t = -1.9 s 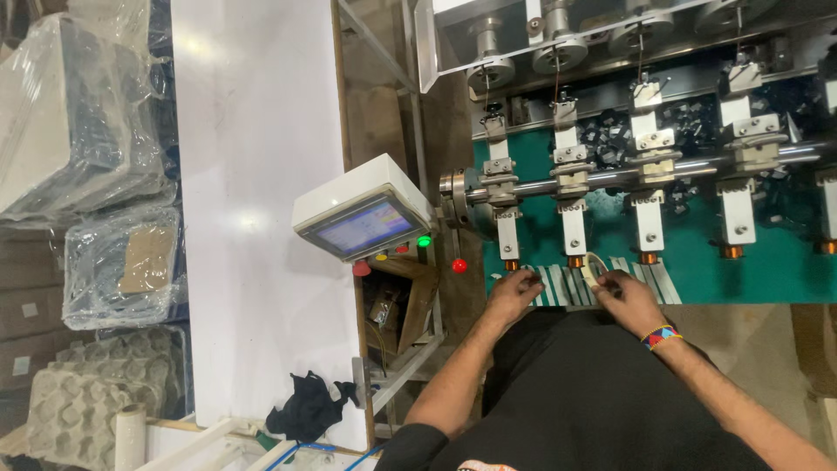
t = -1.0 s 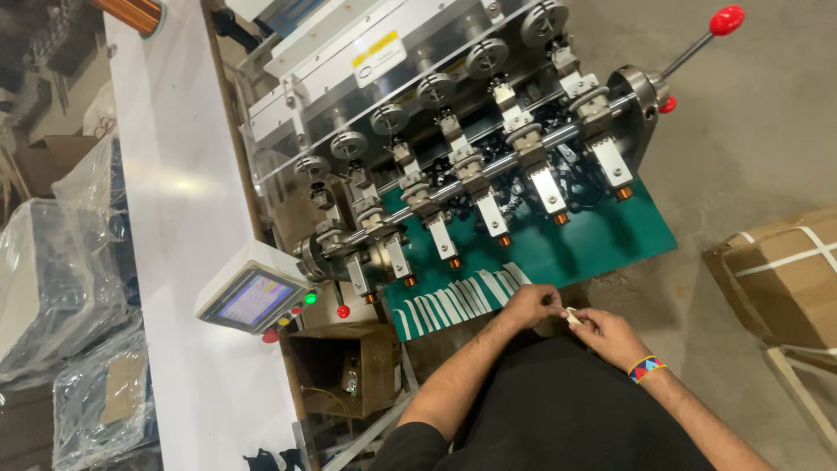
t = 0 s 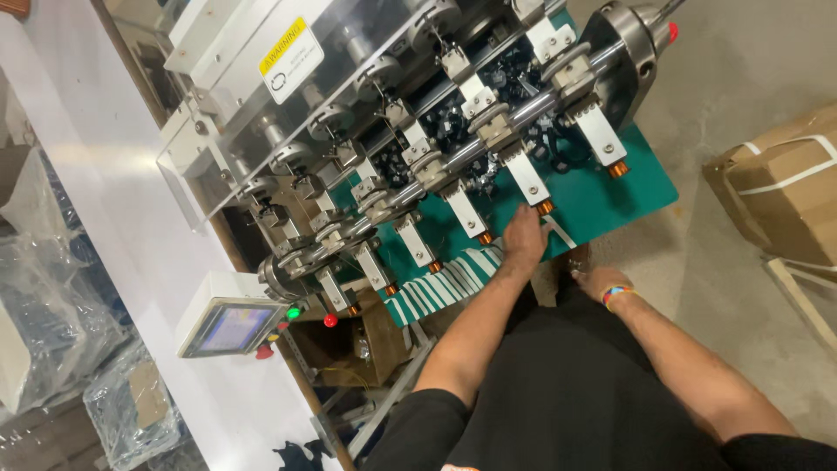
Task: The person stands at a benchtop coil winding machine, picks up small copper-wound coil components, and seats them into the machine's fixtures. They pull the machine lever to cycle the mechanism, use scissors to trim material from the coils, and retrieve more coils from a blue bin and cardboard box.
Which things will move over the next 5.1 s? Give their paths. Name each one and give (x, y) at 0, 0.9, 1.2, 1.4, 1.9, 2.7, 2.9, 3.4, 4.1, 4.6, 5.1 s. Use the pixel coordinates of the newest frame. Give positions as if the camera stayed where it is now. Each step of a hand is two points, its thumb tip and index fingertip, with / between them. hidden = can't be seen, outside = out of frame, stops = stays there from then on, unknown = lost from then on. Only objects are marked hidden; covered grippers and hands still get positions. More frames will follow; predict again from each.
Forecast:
roll of masking tape: (578, 273) (571, 280) (569, 283) (572, 283) (577, 288) (586, 297) (564, 275) (561, 277) (562, 283) (568, 266) (574, 249)
strip of masking tape: hidden hidden hidden (554, 262) (542, 235) stops
left hand: (552, 218)/(534, 195) (550, 228)/(529, 200) (571, 284)/(555, 272) (550, 247)/(537, 243) (541, 229)/(517, 203) (531, 227)/(514, 210) (552, 268)/(531, 253) (519, 217)/(516, 219) (539, 261)/(525, 259) (513, 235)/(492, 222) (472, 378)/(464, 362)
right hand: (564, 272)/(577, 274) (550, 240)/(563, 251) (553, 290)/(553, 275) (561, 271)/(555, 282) (549, 258)/(563, 276) (551, 260)/(556, 285) (548, 284)/(551, 277) (549, 256)/(546, 274) (545, 283)/(545, 283) (538, 264)/(549, 274) (564, 277)/(567, 271)

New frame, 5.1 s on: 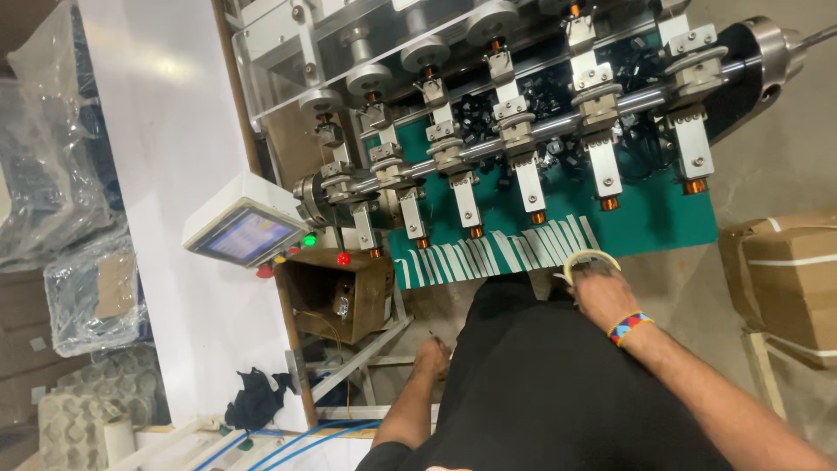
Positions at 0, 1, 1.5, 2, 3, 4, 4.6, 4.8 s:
roll of masking tape: (591, 267) (412, 195) stops
black-handled scissors: hidden hidden (570, 279) outside outside (691, 99) (581, 84) (547, 107)
left hand: (451, 362)/(447, 345) (466, 321)/(470, 321) (462, 296)/(470, 299) (627, 57)/(619, 61) (695, 9)/(680, 16) (580, 44)/(571, 47) (495, 74)/(483, 88) (493, 75)/(485, 84)
right hand: (575, 290)/(579, 286) (651, 105)/(666, 111) (584, 294)/(579, 271) (830, 45)/outside outside (715, 110)/(690, 71) (608, 109)/(590, 51) (568, 121)/(553, 77)

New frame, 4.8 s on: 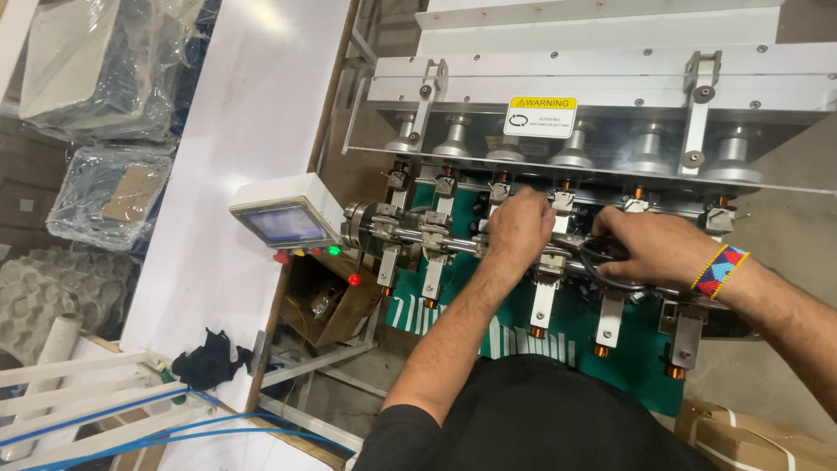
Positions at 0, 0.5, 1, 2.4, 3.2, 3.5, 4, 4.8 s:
black-handled scissors: (588, 255) (627, 307) (529, 246) (479, 268) (412, 235) (474, 327) hidden hidden
left hand: (557, 207)/(547, 209) (592, 215)/(582, 215) (502, 208)/(492, 210) (467, 202)/(463, 201) (399, 186)/(396, 185) (412, 201)/(411, 199) (438, 200)/(435, 198) (676, 354)/(679, 347)
right hand: (601, 276)/(604, 234) (642, 326)/(631, 286) (544, 261)/(554, 221) (499, 289)/(500, 256) (436, 253)/(443, 225) (494, 348)/(496, 329) (636, 343)/(670, 343) (602, 408)/(604, 395)

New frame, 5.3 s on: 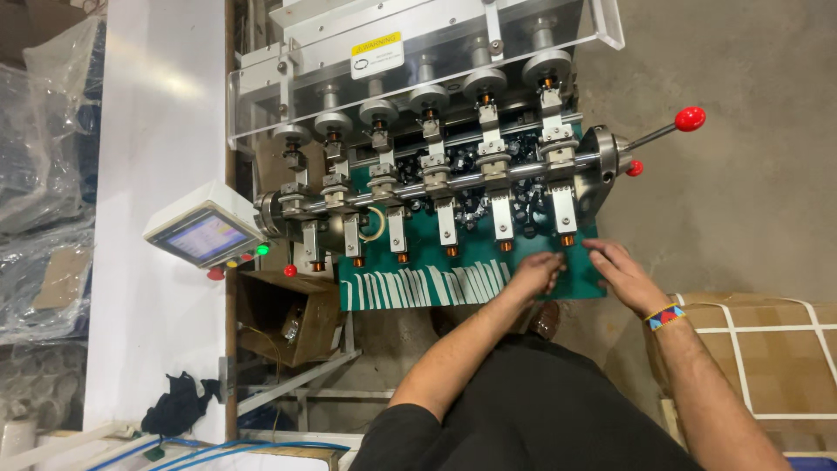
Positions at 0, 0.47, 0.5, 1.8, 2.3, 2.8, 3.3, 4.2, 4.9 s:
copper-wound coil: (568, 241) (503, 295) (493, 305) (432, 280) (452, 302) (439, 296) (409, 290) (404, 304) (470, 299)
strip of masking tape: (506, 273) (506, 273) (506, 273) (506, 273) (504, 285) (446, 322) (415, 309) hidden hidden
left hand: (567, 250)/(567, 266) (496, 314)/(499, 294) (491, 318)/(495, 298) (434, 289)/(441, 272) (456, 313)/(454, 294) (447, 311)/(443, 278) (414, 304)/(418, 283) (402, 301)/(423, 293) (467, 315)/(474, 272)
right hand: (597, 257)/(587, 250) (530, 284)/(525, 306) (520, 289)/(517, 312) (446, 315)/(446, 317) (504, 265)/(501, 260) (451, 303)/(449, 287) (441, 326)/(443, 331) (422, 299)/(423, 289) (478, 295)/(480, 290)

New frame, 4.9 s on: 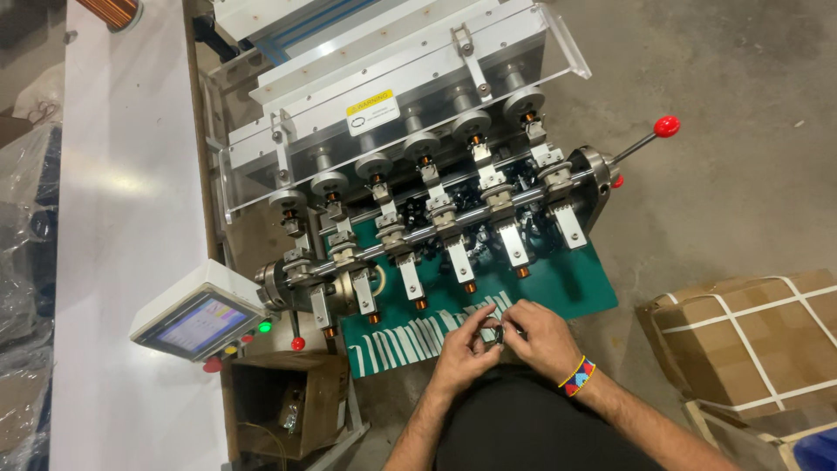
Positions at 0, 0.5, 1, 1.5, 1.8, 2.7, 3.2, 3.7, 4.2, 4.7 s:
copper-wound coil: (498, 332) (542, 332) (558, 289) (557, 276) stops
copper-wound coil: (523, 272) (523, 272) (521, 277) (520, 281) (468, 350) (449, 334) (446, 304) (484, 310) (441, 327) (408, 328)
strip of masking tape: (506, 300) (506, 300) (506, 300) (506, 300) (506, 300) (506, 300) (506, 300) (506, 300) (506, 300) (502, 329)
left hand: (496, 351)/(491, 306) (524, 327)/(512, 311) (514, 299)/(530, 270) (497, 335)/(496, 316) (478, 365)/(480, 336) (461, 351)/(462, 321) (454, 314)/(454, 292) (490, 322)/(482, 300) (453, 338)/(445, 320) (420, 336)/(424, 322)
right hand: (504, 327)/(505, 321) (545, 333)/(550, 328) (545, 295)/(545, 287) (527, 280)/(515, 295) (501, 333)/(499, 363) (490, 319)/(479, 346) (504, 333)/(502, 351) (503, 343)/(512, 358) (508, 308)/(509, 289) (498, 323)/(500, 321)

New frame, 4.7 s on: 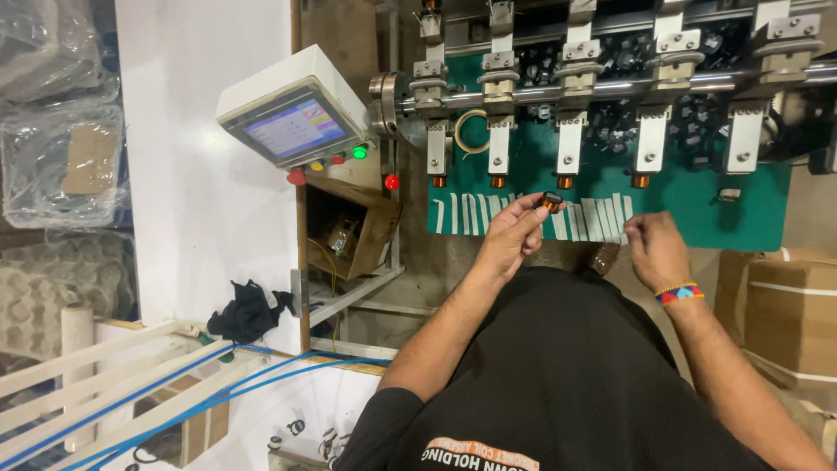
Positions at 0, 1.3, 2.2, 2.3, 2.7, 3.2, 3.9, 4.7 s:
copper-wound coil: (551, 203) (647, 234) (593, 234) (595, 244) (701, 237) (710, 187) stops
copper-wound coil: (641, 181) (641, 181) (641, 181) (641, 181) (641, 181) (641, 181) (630, 195) (610, 221)
left hand: (543, 213)/(549, 198) (614, 235)/(631, 227) (594, 243)/(596, 219) (593, 247)/(593, 237) (612, 215)/(626, 198) (591, 188)/(581, 191) (584, 229)/(583, 221) (593, 233)/(602, 209)
right hand: (626, 224)/(627, 223) (659, 230)/(656, 222) (597, 262)/(602, 229) (596, 263)/(602, 242) (687, 234)/(696, 225) (653, 227)/(654, 207) (625, 188)/(614, 212) (615, 243)/(602, 253)

